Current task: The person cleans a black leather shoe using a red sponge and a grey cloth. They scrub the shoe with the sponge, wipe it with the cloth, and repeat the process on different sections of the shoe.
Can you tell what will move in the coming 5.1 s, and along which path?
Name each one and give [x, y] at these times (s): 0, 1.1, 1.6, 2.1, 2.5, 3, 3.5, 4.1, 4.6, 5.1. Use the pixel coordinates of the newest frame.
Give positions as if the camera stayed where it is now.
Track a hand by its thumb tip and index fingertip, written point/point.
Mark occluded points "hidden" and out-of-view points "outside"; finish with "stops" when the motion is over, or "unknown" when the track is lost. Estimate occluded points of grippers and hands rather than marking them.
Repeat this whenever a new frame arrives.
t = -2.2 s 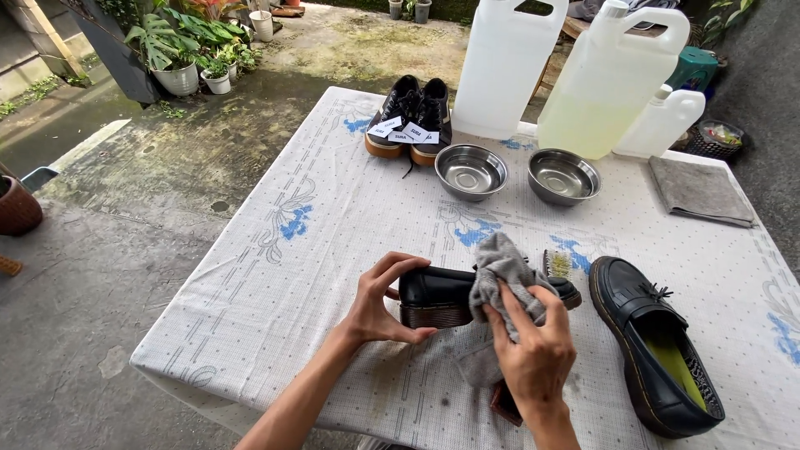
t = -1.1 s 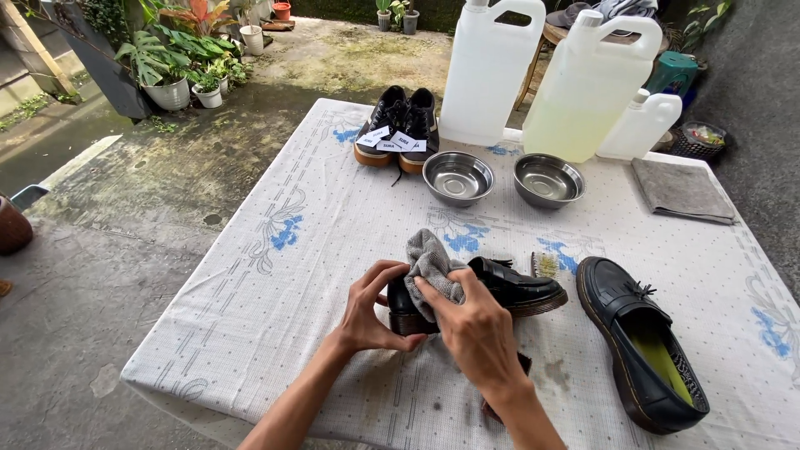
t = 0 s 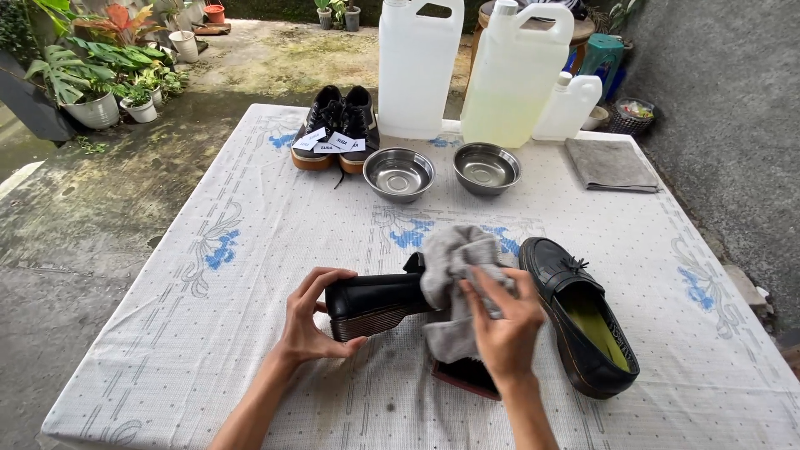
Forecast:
crumpled grey cloth: [458, 278] [495, 276] [414, 278] [478, 255] [413, 283] [443, 281] [487, 295] [429, 270] [493, 283] [448, 269]
left hand: [364, 336]/[352, 275] [368, 338]/[352, 276] [367, 333]/[348, 273] [369, 336]/[349, 273] [365, 334]/[348, 272] [375, 356]/[372, 285] [367, 342]/[381, 301] [369, 321]/[370, 273] stops
right hand: [463, 287]/[475, 269] [491, 282]/[503, 267] [413, 311]/[418, 288] [473, 292]/[471, 272] [408, 315]/[408, 298] [439, 296]/[458, 268] [487, 305]/[497, 293] [416, 285]/[419, 265] [485, 290]/[491, 273] [445, 291]/[441, 277]

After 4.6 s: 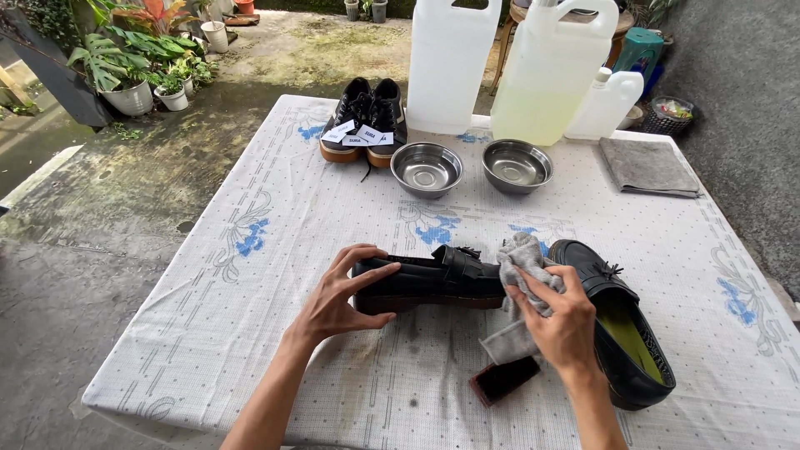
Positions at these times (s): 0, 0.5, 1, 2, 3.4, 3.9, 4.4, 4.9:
crumpled grey cloth: [521, 283] [475, 266] [551, 268] [525, 276] [512, 280] [527, 280] stops
left hand: [393, 316]/[397, 266] [392, 314]/[394, 263] [391, 315]/[395, 265] [393, 314]/[394, 264] [399, 319]/[398, 276] [398, 319]/[397, 274] [397, 320]/[380, 253] [398, 322]/[377, 253]
right hand: [512, 290]/[519, 273] [471, 289]/[467, 274] [542, 281]/[547, 272] [525, 280]/[526, 270] [504, 290]/[510, 273] [521, 280]/[532, 265] stops

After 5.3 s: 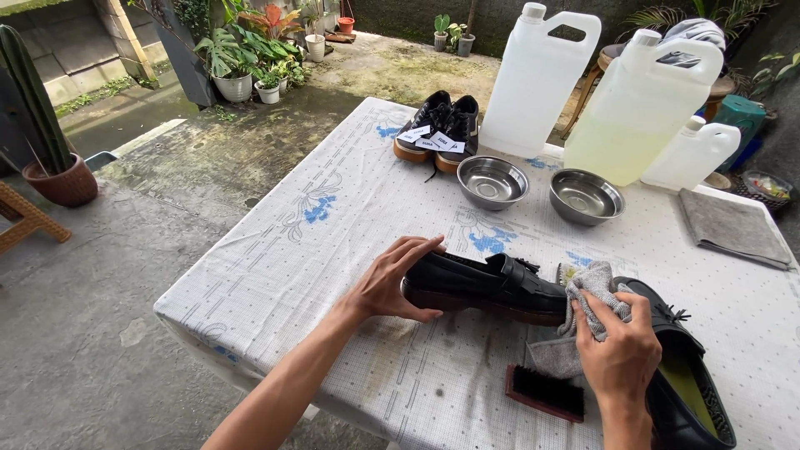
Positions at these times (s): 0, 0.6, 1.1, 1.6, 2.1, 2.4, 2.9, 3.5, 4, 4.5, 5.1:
black leather tassel loafer: [485, 288] [492, 294] [484, 292] [485, 284] [493, 291] [491, 288] [490, 294] [488, 291] [490, 287] [491, 281] [503, 286]
crumpled grey cloth: [585, 307] [476, 266] [482, 275] [484, 268] [471, 269] [500, 274] [507, 280] [507, 277] [553, 275] [568, 267] outside
left hand: [442, 313]/[439, 238] [445, 318]/[443, 251] [443, 314]/[439, 246] [442, 311]/[438, 246] [444, 317]/[442, 253] [449, 317]/[450, 256] [449, 322]/[451, 263] [448, 319]/[448, 257] [450, 313]/[452, 258] [442, 306]/[445, 252] [445, 310]/[447, 253]
right hand: [576, 306]/[590, 292] [458, 298]/[457, 271] [496, 309]/[465, 287] [511, 295]/[473, 281] [457, 295]/[454, 268] [486, 300]/[489, 269] [500, 313]/[501, 283] [513, 308]/[497, 280] [574, 314]/[562, 291] [593, 308]/[569, 284] outside

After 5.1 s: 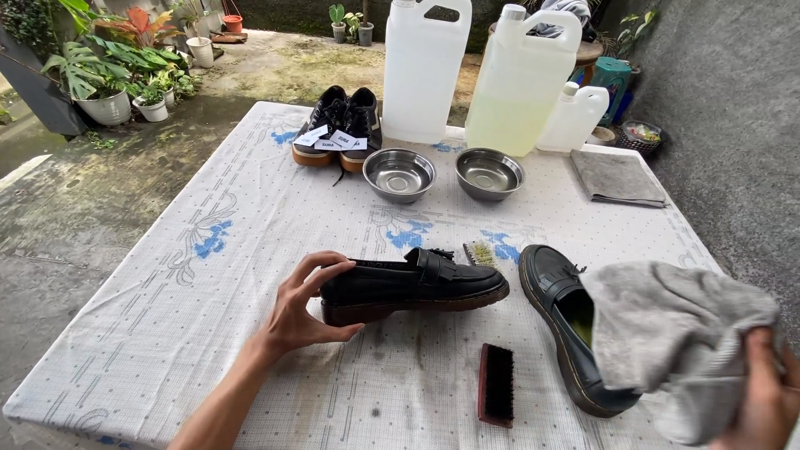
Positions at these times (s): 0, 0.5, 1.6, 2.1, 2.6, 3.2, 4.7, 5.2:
black leather tassel loafer: [415, 285] [415, 293] [410, 286] [421, 279] [461, 290] [473, 290] [413, 261] [415, 264]
crumpled grey cloth: [681, 337] [671, 362] [681, 359] stops
red-backed brush with black bristles: [496, 384] [496, 384] [504, 377] [518, 344] [511, 357] [530, 356] [498, 159] [491, 168]
left hand: [363, 323]/[351, 264] [366, 329]/[357, 271] [374, 321]/[368, 251] [420, 313]/[426, 240] [469, 365]/[483, 232] [478, 351]/[490, 229] [420, 294]/[437, 254] [417, 296]/[436, 261]
right hand: [721, 353]/[748, 332] [682, 358]/[707, 347] [488, 420]/[491, 337] [498, 389]/[526, 295] [499, 408]/[517, 311] [500, 406]/[567, 301] [477, 164]/[505, 153] [471, 172]/[500, 162]

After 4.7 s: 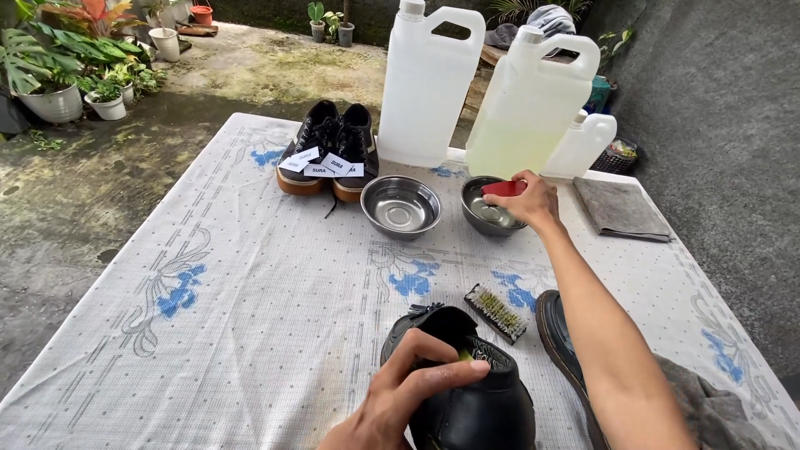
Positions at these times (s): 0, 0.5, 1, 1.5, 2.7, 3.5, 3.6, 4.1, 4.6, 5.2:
black leather tassel loafer: [459, 381] [458, 380] [459, 382] [455, 379] [456, 395] [467, 407] [469, 410] [486, 413] [488, 447] outside
red-backed brush with black bristles: [504, 190] [495, 199] [504, 182] [528, 138] [532, 147] [517, 177] [516, 184] [588, 288] outside outside
left hand: [477, 442]/[486, 368] [467, 434]/[485, 375] [470, 436]/[489, 378] [457, 433]/[486, 376] outside/[486, 376] outside/[483, 378] outside/[478, 371] outside/[500, 355] outside/[526, 413] outside/[548, 426]
right hand: [484, 197]/[512, 184] [476, 206]/[505, 193] [486, 184]/[513, 169] [503, 151]/[530, 147] [509, 146]/[539, 136] [493, 182]/[525, 166] [493, 180]/[524, 165] [601, 360]/[593, 235] outside/[624, 440] outside/[644, 428]

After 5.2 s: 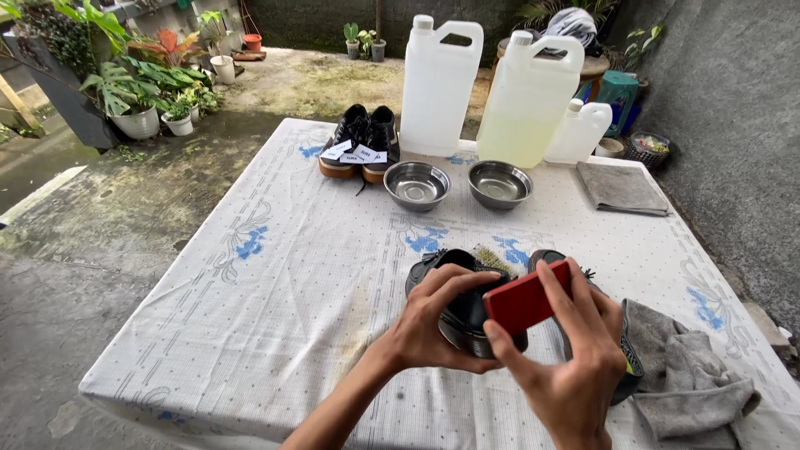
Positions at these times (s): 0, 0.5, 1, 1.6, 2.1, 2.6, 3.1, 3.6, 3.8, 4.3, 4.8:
black leather tassel loafer: [464, 304] [467, 290] [466, 296] [459, 314] [443, 317] [443, 297] [444, 292] [440, 296] stops
red-backed brush with black bristles: [529, 297] [535, 337] [524, 348] [531, 345] [508, 337] [506, 308] [474, 294] [516, 286] [453, 300] [499, 282] [479, 300]
left hand: [495, 358]/[493, 275] [503, 364]/[517, 302] [452, 351]/[482, 297] [450, 341]/[440, 306] [456, 350]/[471, 300] [422, 327]/[455, 283] [429, 327]/[448, 275] stops
right hand: [489, 327]/[548, 266] [496, 351]/[552, 314] [486, 365]/[540, 330] [492, 359]/[548, 328] [472, 347]/[526, 315] [475, 323]/[520, 288] [446, 308]/[492, 271] [478, 297]/[520, 271] [431, 316]/[476, 274] [465, 293]/[508, 264] [444, 314]/[489, 278]

